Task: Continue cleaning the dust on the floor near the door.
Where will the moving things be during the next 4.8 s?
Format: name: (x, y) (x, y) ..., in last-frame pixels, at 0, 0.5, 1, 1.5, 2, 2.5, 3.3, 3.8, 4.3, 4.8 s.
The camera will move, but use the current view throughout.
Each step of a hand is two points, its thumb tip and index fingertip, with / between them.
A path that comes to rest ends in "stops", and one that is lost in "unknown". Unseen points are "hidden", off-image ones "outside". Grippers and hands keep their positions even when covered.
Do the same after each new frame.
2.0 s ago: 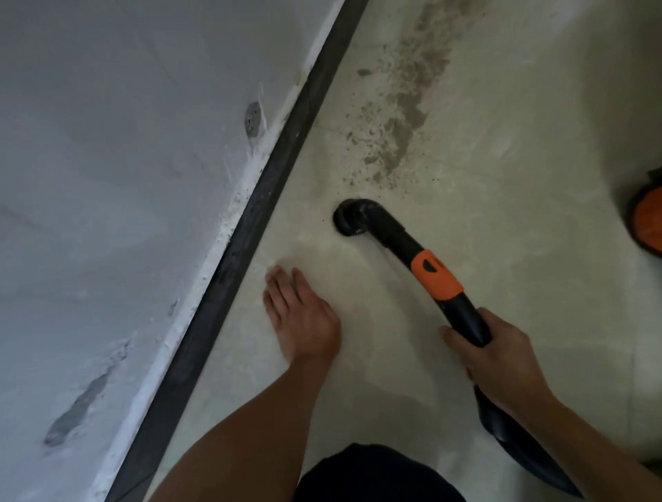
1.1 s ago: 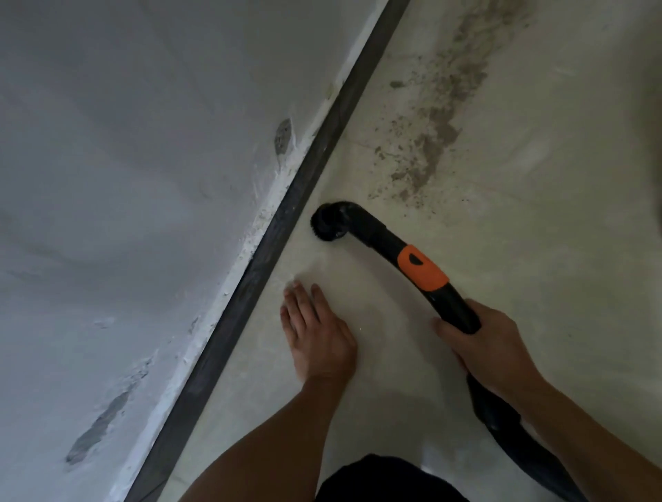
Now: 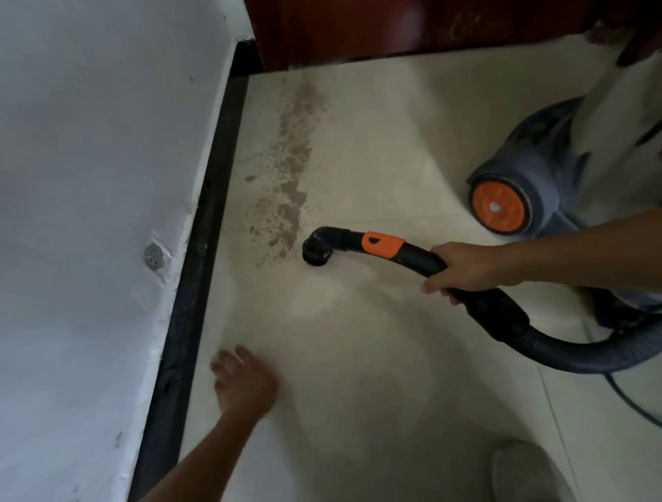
black vacuum hose handle with orange slider and round brush: (383, 245) (386, 266) (364, 269) (327, 263) (312, 245) (274, 235) (393, 238) (374, 224) (341, 222) (281, 211)
left hand: (257, 370)/(232, 354) (302, 323)/(278, 306) (299, 336)/(274, 317) (301, 340)/(274, 321) (295, 335)/(276, 335) (298, 336)/(273, 316) (297, 341)/(273, 319) (299, 335)/(275, 314) (299, 334)/(272, 312) (300, 336)/(277, 316)
right hand: (420, 291)/(429, 280) (417, 314)/(428, 305) (388, 314)/(402, 307) (357, 304)/(368, 296) (341, 284)/(348, 277) (302, 270)/(308, 261) (419, 284)/(426, 280) (395, 268)/(404, 264) (365, 262)/(372, 257) (306, 246)/(313, 239)

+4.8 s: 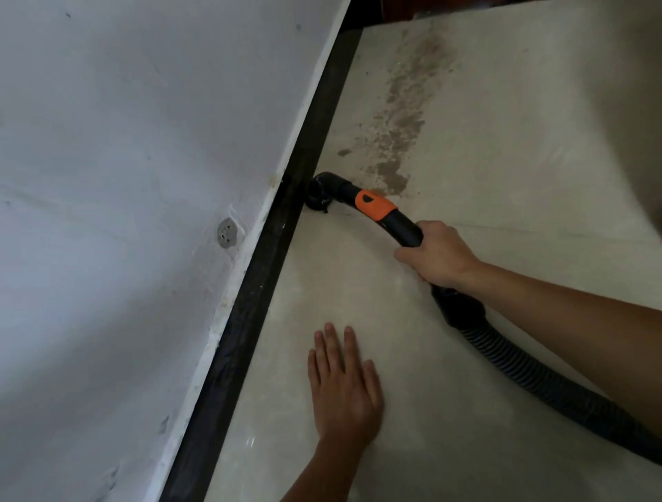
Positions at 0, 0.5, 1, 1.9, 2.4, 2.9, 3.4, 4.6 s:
black vacuum hose handle with orange slider and round brush: (374, 205) (494, 242) (503, 228) (418, 176) (373, 186) (478, 223) (579, 180) (424, 148)
left hand: (369, 358)/(347, 325) (361, 362)/(341, 332) (361, 287)/(344, 268) (365, 280)/(343, 263) (355, 285)/(335, 274) (359, 281)/(339, 266) (371, 256)/(351, 236) (374, 254)/(352, 235)
right hand: (397, 253)/(407, 246) (521, 308)/(538, 311) (530, 290)/(548, 289) (438, 227)/(449, 222) (399, 231)/(409, 219) (512, 280)/(520, 273) (593, 249)/(607, 248) (447, 197)/(457, 190)

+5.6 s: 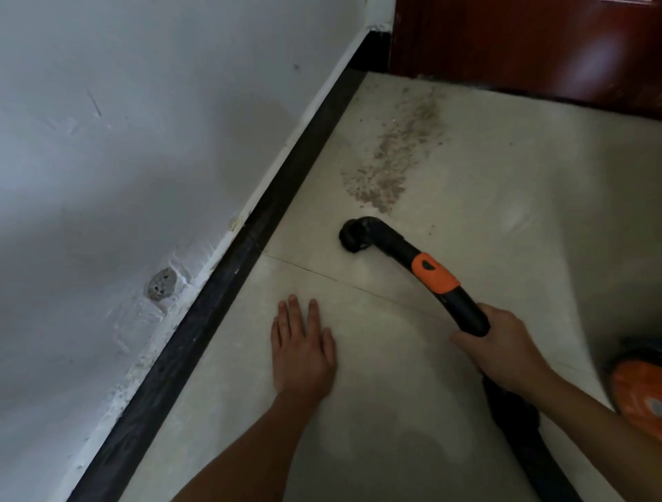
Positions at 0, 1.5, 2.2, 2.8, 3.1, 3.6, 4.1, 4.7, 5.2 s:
black vacuum hose handle with orange slider and round brush: (435, 274) (421, 198) (396, 214) (529, 248) (496, 227) (461, 204) (427, 163) (412, 172) (475, 219)
left hand: (327, 327)/(310, 297) (338, 291)/(315, 268) (332, 291)/(310, 267) (340, 294)/(330, 268) (334, 245)/(315, 229) (338, 245)/(318, 231) (339, 244)/(318, 233) (340, 247)/(320, 240) (333, 237)/(313, 218)
right hand: (454, 339)/(462, 335) (432, 251)/(439, 249) (410, 268)/(418, 264) (523, 313)/(535, 316) (499, 292)/(508, 291) (468, 261)/(477, 261) (432, 213)/(440, 213) (433, 217)/(438, 208) (486, 276)/(492, 269)

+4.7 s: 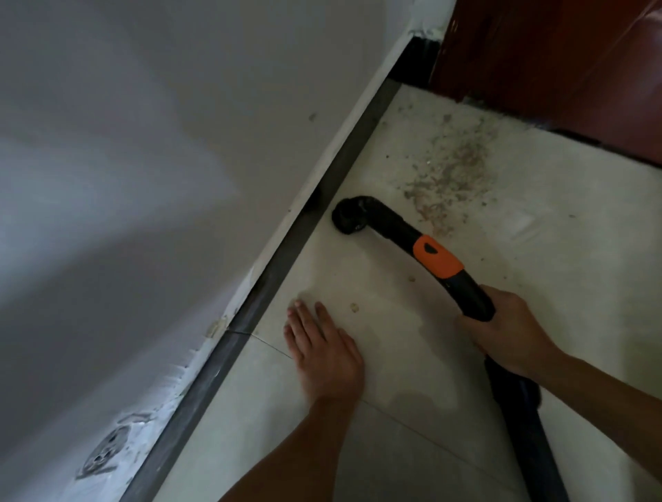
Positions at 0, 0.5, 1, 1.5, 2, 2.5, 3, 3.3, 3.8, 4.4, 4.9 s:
black vacuum hose handle with orange slider and round brush: (438, 258) (510, 340) (572, 367) (578, 312) (528, 296) (509, 243) (464, 182) (426, 209) (620, 304) (578, 253) (529, 221)
left hand: (339, 334)/(316, 315) (332, 322)/(309, 293) (374, 311)/(349, 279) (380, 313)/(354, 282) (378, 312)/(352, 281) (380, 311)/(353, 281) (380, 310)/(354, 280) (372, 309)/(348, 281) (373, 306)/(352, 283) (388, 290)/(367, 265) (391, 289)/(366, 263)
right hand: (457, 323)/(466, 318) (514, 417)/(523, 415) (557, 451)/(570, 451) (562, 385)/(572, 388) (526, 367)/(540, 371) (503, 309)/(513, 310) (459, 240)/(467, 238) (432, 270)/(442, 265) (592, 372)/(604, 382) (559, 320)/(569, 322) (520, 284)/(529, 283)

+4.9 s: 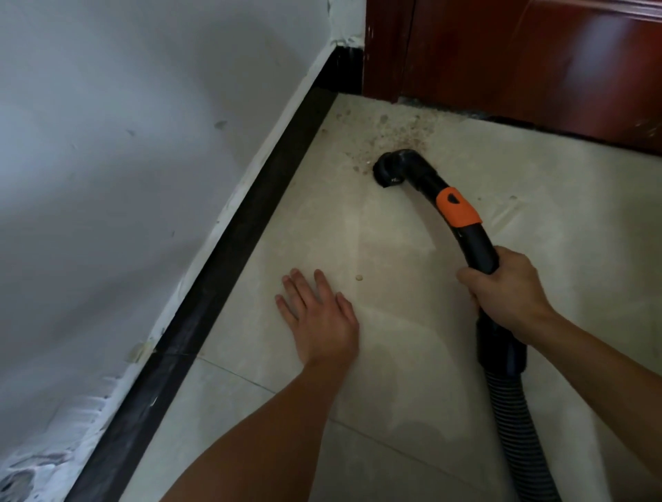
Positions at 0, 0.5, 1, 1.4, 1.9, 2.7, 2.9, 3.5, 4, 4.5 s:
black vacuum hose handle with orange slider and round brush: (458, 208) (415, 170) (369, 155) (506, 239) (500, 208) (438, 151) (411, 137) (420, 175) (502, 174) (536, 156)
left hand: (337, 295)/(312, 272) (339, 294)/(313, 271) (332, 297)/(307, 274) (331, 301)/(309, 276) (339, 227)/(316, 209) (347, 227)/(322, 210) stops
right hand: (461, 273)/(470, 271) (422, 228)/(431, 224) (374, 207)/(383, 205) (507, 307)/(519, 311) (502, 275)/(511, 274) (439, 208)/(447, 207) (416, 190)/(424, 188) (428, 234)/(437, 230) (498, 237)/(507, 237) (522, 220)/(532, 219)

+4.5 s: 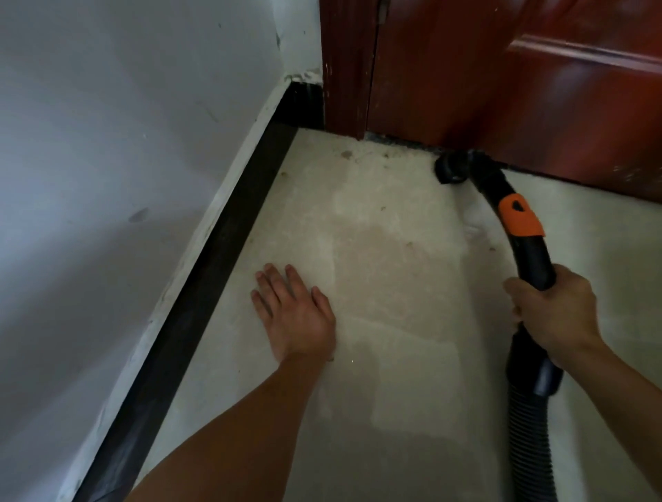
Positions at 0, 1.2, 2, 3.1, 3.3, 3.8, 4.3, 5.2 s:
black vacuum hose handle with orange slider and round brush: (520, 216) (377, 165) (533, 248) outside (552, 444) (438, 327) (312, 293) hidden
left hand: (313, 290)/(284, 270) (317, 291)/(287, 268) (308, 294)/(281, 274) (304, 484)/(301, 429) (274, 493)/(270, 439) outside/(255, 468) (255, 498)/(252, 439) unknown
right hand: (509, 286)/(520, 287) (388, 219)/(401, 211) (526, 322)/(543, 324) outside outside (438, 407)/(449, 398) (316, 371)/(331, 362) unknown

